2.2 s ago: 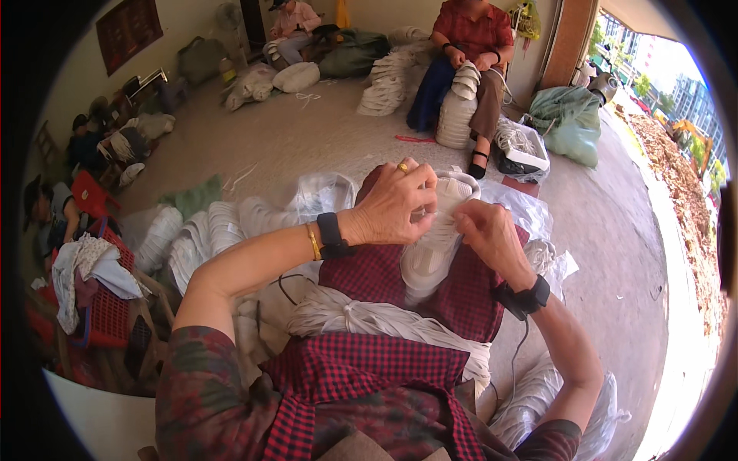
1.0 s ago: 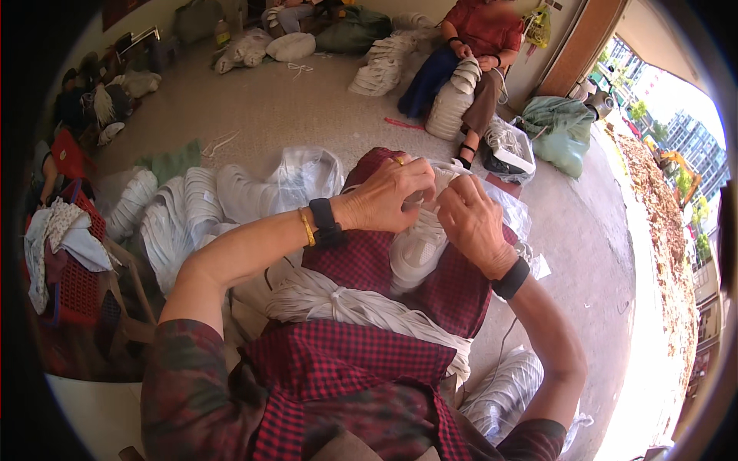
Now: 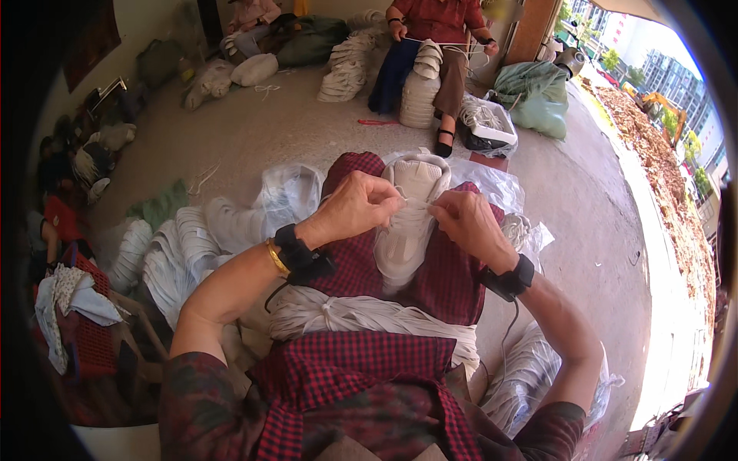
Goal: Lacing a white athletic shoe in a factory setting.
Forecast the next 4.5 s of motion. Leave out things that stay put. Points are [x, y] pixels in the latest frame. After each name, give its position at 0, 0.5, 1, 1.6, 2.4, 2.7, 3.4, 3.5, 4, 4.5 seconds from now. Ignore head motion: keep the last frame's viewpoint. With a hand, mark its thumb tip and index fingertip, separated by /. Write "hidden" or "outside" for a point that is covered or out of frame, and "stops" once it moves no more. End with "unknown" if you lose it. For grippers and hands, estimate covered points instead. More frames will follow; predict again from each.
left hand: [401, 202]/[400, 208] [403, 197]/[399, 198] [385, 175]/[387, 164] [364, 195]/[358, 188] [153, 141]/[153, 135] [130, 153]/[131, 145] [380, 176]/[383, 172] [377, 180]/[380, 178] [375, 199]/[375, 198] [381, 199]/[380, 196]
right hand: [437, 214]/[443, 216] [470, 226]/[468, 215] [503, 211]/[501, 204] [458, 209]/[460, 206] [651, 242]/[650, 241] [677, 252]/[676, 245] [444, 200]/[447, 201] [443, 206]/[447, 207] [442, 207]/[443, 205] [450, 203]/[439, 191]

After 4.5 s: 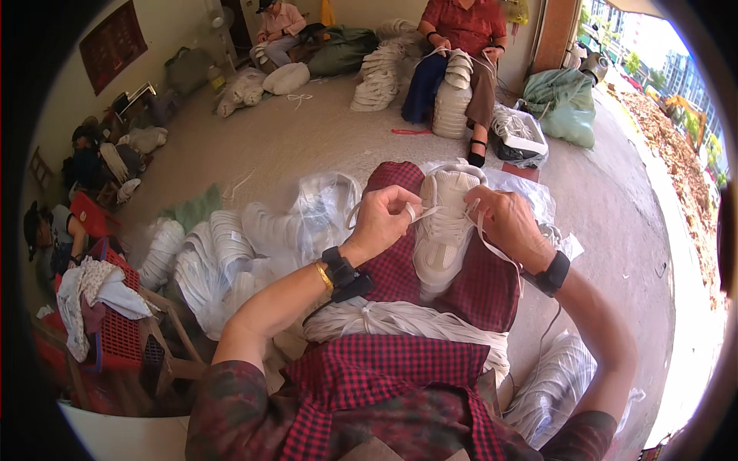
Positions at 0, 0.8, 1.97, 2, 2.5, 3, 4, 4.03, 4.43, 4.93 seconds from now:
left hand: [417, 206]/[417, 204] [428, 207]/[429, 202] [436, 203]/[444, 192] [435, 203]/[439, 193] [464, 164]/[461, 167] [474, 143]/[475, 161] [420, 221]/[421, 212] [420, 223]/[420, 215] [416, 197]/[417, 192] [408, 186]/[424, 166]
right hand: [484, 211]/[474, 199] [485, 211]/[481, 208] [472, 170]/[466, 180] [473, 171]/[467, 180] [485, 166]/[471, 171] [459, 193]/[462, 201] [488, 230]/[485, 216] [485, 233]/[483, 219] [487, 214]/[486, 206] [504, 217]/[499, 196]

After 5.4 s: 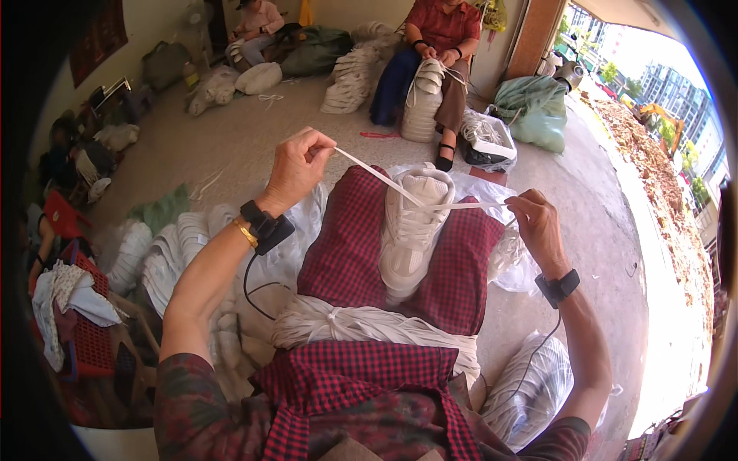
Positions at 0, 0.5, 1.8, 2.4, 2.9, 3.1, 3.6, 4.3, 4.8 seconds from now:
white flat shoelace: [421, 206] [421, 208] [416, 212] [417, 213] [417, 217] [416, 217] [416, 217] stops
left hand: [329, 146]/[330, 144] [302, 152]/[303, 151] [188, 166]/[190, 155] [387, 195]/[392, 190] [384, 203]/[387, 199] [384, 202]/[385, 199] [389, 205]/[390, 200] [393, 194]/[399, 192] [397, 200]/[392, 198]
right hand: [515, 207]/[510, 201] [519, 215]/[513, 209] [615, 242]/[615, 232] [456, 218]/[455, 213] [456, 218]/[456, 213] [452, 216]/[454, 212] [454, 215]/[449, 197] [447, 216]/[450, 207] [460, 211]/[438, 212]

